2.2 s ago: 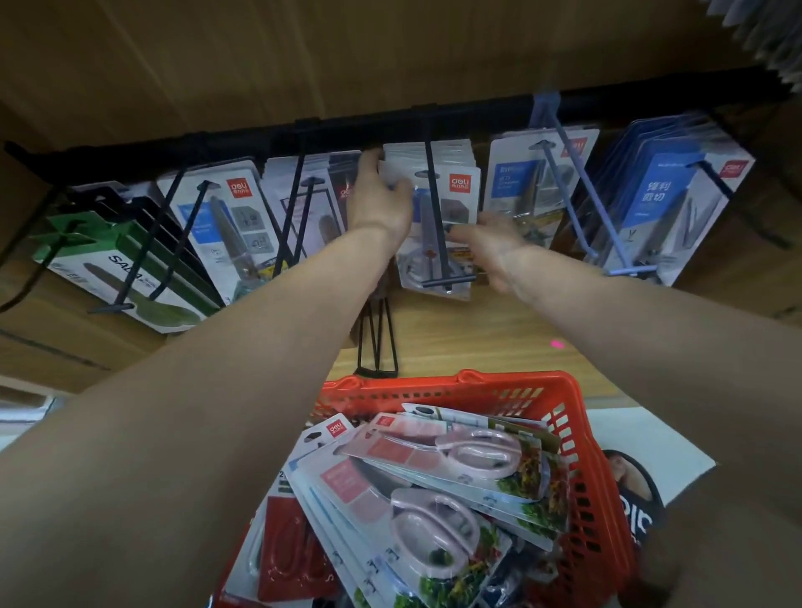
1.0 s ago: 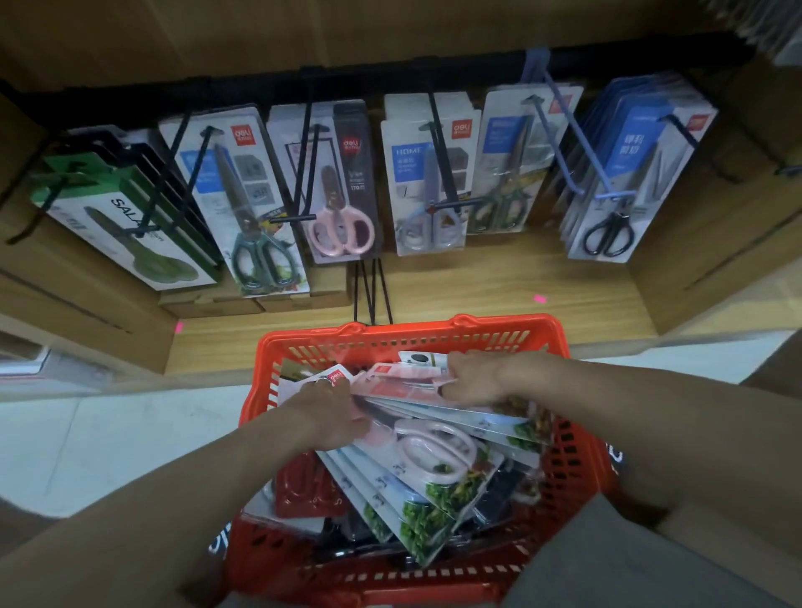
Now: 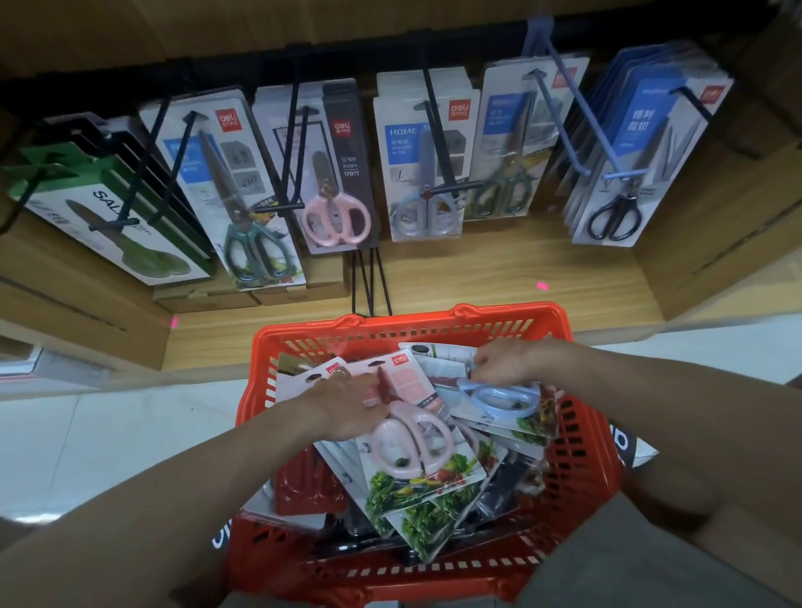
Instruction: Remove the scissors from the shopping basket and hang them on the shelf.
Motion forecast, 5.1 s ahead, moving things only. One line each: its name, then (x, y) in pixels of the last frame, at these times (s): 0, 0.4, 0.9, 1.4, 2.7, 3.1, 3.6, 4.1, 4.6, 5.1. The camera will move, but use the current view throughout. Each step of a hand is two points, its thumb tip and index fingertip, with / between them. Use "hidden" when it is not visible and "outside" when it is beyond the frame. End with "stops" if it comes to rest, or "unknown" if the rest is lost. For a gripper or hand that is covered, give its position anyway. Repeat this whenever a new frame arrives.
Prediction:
pink scissors pack: (403, 429) (400, 431) (400, 430) (396, 428) (300, 432) (351, 418) (405, 333) (431, 319) (483, 313) (561, 318)
pink scissors pack: (420, 495) (420, 495) (426, 491) (428, 487) (359, 484) (431, 481) (437, 435) (441, 423) (450, 386) (431, 336)
blue scissors pack: (486, 395) (485, 422) (539, 393) (522, 351) (466, 406) (483, 398) (471, 364) hidden hidden hidden
blue scissors pack: hidden hidden hidden hidden (309, 522) (339, 538) (348, 404) (362, 385) (388, 362) (366, 366)
left hand: (393, 404)/(384, 373) (394, 410)/(351, 381) (392, 419)/(341, 384) (386, 437)/(337, 419) (286, 448)/(293, 431) (329, 438)/(351, 402) (383, 343)/(391, 306) (414, 320)/(418, 296) (400, 275)/(419, 313) (379, 268)/(363, 313)
right hand: (463, 374)/(483, 380) (457, 408)/(485, 406) (524, 363)/(525, 362) (524, 324)/(515, 323) (467, 370)/(462, 372) (472, 362)/(457, 362) (468, 338)/(442, 334) (440, 297)/(426, 300) (505, 296)/(485, 297) (573, 310)/(546, 296)

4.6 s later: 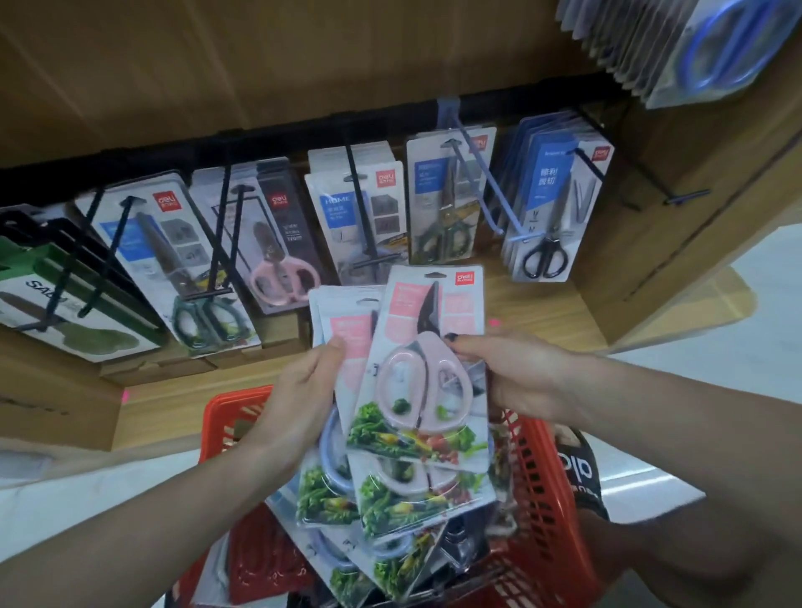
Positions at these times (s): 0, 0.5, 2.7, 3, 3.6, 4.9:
pink scissors pack: (424, 366) (501, 356) hidden (439, 203) stops
pink scissors pack: (395, 445) (373, 396) (377, 397) (372, 402) (434, 401) (510, 248)
blue scissors pack: (333, 426) (310, 435) (314, 425) (309, 430) (332, 416) (357, 418)
left hand: (341, 337)/(365, 370) (321, 332)/(308, 378) (323, 330)/(324, 381) (321, 331)/(325, 384) (337, 337)/(322, 393) (344, 353)/(312, 399)
right hand: (443, 347)/(427, 348) (506, 354)/(482, 343) unknown

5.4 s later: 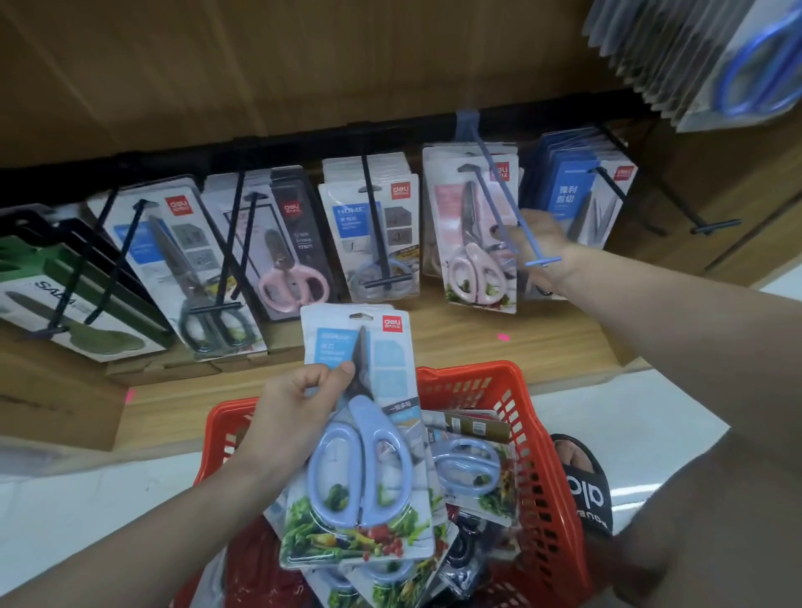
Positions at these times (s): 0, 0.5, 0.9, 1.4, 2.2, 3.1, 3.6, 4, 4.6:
blue scissors pack: hidden hidden hidden hidden (336, 408) (356, 422) (351, 430) (359, 416) (392, 397)
blue scissors pack: (358, 435) (333, 424) (352, 431) (387, 420) (436, 397) (516, 338) (510, 243) (475, 231) (475, 222)
left hand: (348, 363)/(311, 409) (323, 353)/(286, 401) (339, 355)/(311, 405) (359, 370)/(338, 368) (314, 350)/(340, 361) (335, 356)/(356, 379) (330, 364)/(354, 384) (330, 353)/(356, 370) (349, 352)/(374, 360)
right hand: (496, 231)/(491, 230) (487, 297)/(488, 303) (385, 370)/(392, 389) (421, 398)/(403, 368) (459, 373)/(441, 346) (542, 328)/(537, 322) (531, 240)/(528, 234) (509, 230)/(510, 240) (446, 376)/(415, 364)

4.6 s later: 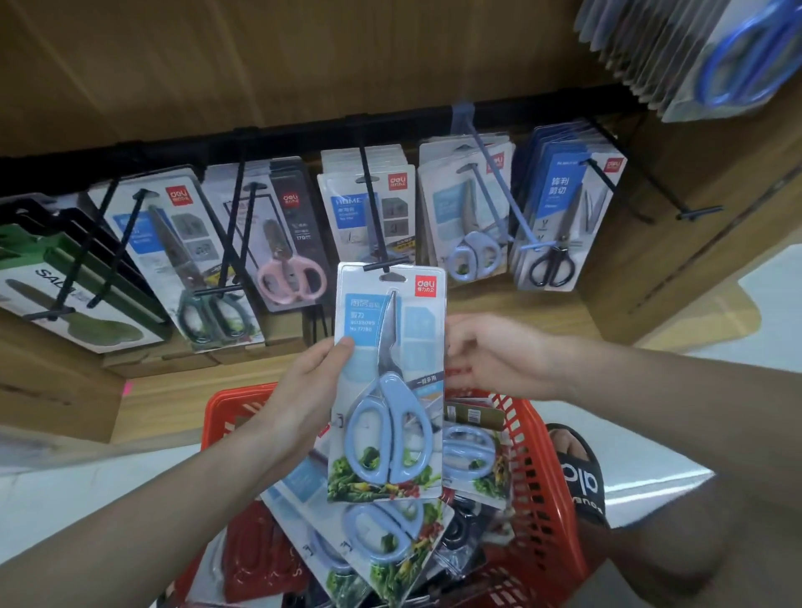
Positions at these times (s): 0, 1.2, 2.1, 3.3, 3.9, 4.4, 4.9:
blue scissors pack: (388, 382) (523, 269) (472, 215) (463, 217) stops
blue scissors pack: (461, 454) (461, 454) (461, 454) (461, 454) (423, 458) (423, 485) (405, 501)
blue scissors pack: (373, 520) (373, 520) (373, 520) (373, 520) (373, 520) (361, 522) (360, 529)
blue scissors pack: (320, 545) (320, 545) (320, 545) (320, 545) (320, 545) (320, 545) (343, 567)
left hand: (347, 338)/(371, 347) (441, 261)/(427, 204) (466, 189)/(411, 165) (381, 424)/(379, 392) (352, 481)/(300, 452) (332, 473)/(261, 424) (320, 461)/(303, 449)
right hand: (442, 360)/(411, 350) (536, 248)/(528, 234) (490, 198)/(502, 202) (445, 345)/(449, 348) (421, 464)/(436, 418) (419, 476)/(434, 451) (413, 487)/(404, 454)

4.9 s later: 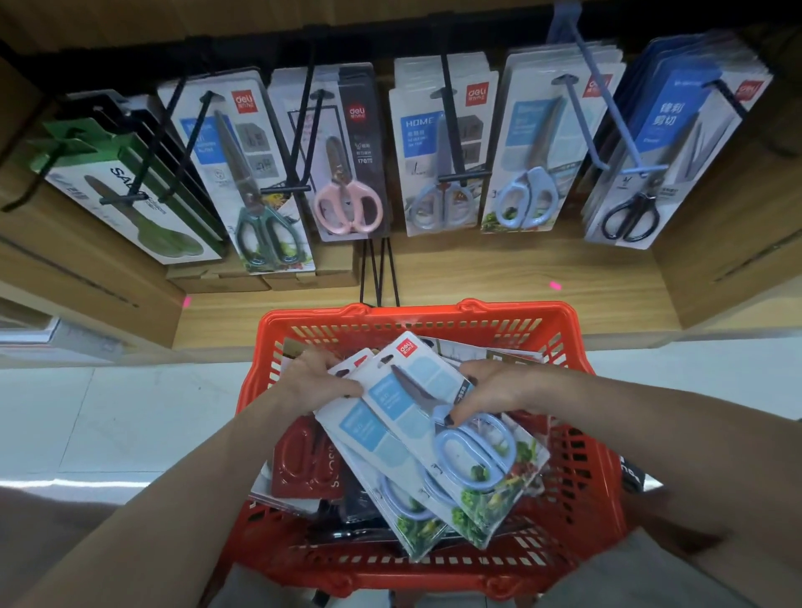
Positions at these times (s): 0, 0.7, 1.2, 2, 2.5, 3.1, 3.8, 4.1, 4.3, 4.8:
blue scissors pack: (449, 432) (455, 442) (445, 430) (468, 341) (504, 332) (606, 284) (595, 210) (577, 164) (575, 157) (569, 139)
blue scissors pack: (401, 451) (425, 478) (394, 428) (381, 340) (413, 340) (420, 364) (429, 370) (426, 363) (422, 357) (419, 356)
blue scissors pack: (382, 483) (399, 488) (375, 446) (377, 352) (413, 297) (416, 327) (420, 330) (415, 326) (410, 320) (403, 321)
left hand: (362, 389)/(346, 376) (365, 381)/(363, 367) (364, 323)/(370, 319) (365, 239)/(389, 241) (386, 255)/(418, 237) (393, 264)/(406, 291) (402, 270)/(416, 298) (399, 262)/(410, 300) (395, 261)/(411, 295) (386, 259)/(409, 281)
right hand: (452, 425)/(445, 394) (457, 449)/(455, 411) (452, 446)/(432, 375) (467, 377)/(456, 342) (498, 372)/(488, 337) (579, 316)/(570, 282) (574, 234)/(574, 215) (556, 197)/(562, 185) unknown

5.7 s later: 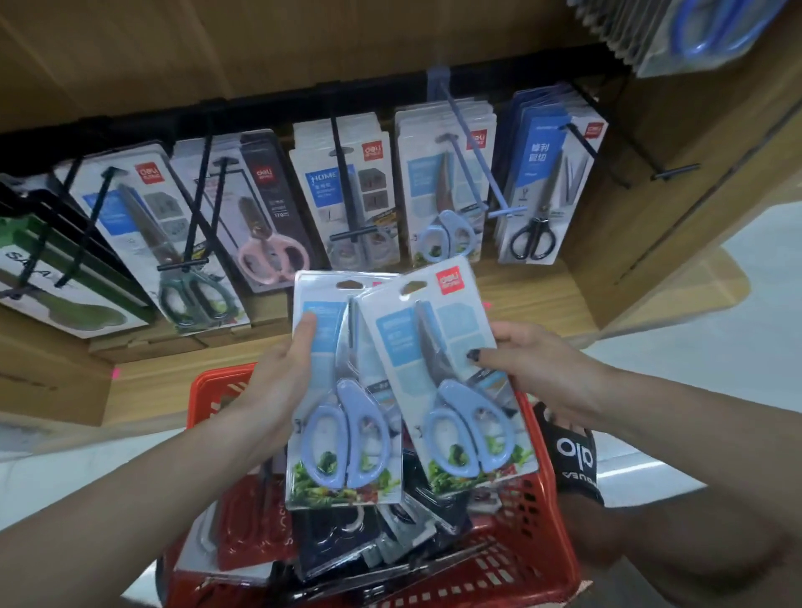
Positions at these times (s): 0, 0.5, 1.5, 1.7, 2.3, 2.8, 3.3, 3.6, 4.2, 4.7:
blue scissors pack: (445, 382) (484, 307) (446, 207) (444, 201) (461, 190) (461, 190) (461, 190) hidden hidden hidden
blue scissors pack: (345, 391) (353, 402) (339, 395) (339, 394) (402, 369) (477, 292) (494, 221) (466, 204) (450, 204) (445, 207)
left hand: (311, 308)/(336, 338) (318, 319)/(319, 327) (301, 316)/(313, 332) (300, 314)/(305, 326) (363, 300)/(378, 310) (432, 204)/(401, 190) (439, 150)/(397, 146) (439, 155)/(404, 143) (423, 172)/(393, 148) (374, 351)/(368, 317)
right hand: (470, 358)/(451, 343) (508, 294)/(490, 285) (477, 204)/(477, 211) (467, 202)/(481, 207) (423, 338)/(409, 325) (497, 276)/(485, 264) (504, 198)/(501, 191) (488, 199)/(491, 200) (466, 197)/(493, 181) (442, 272)/(461, 256)

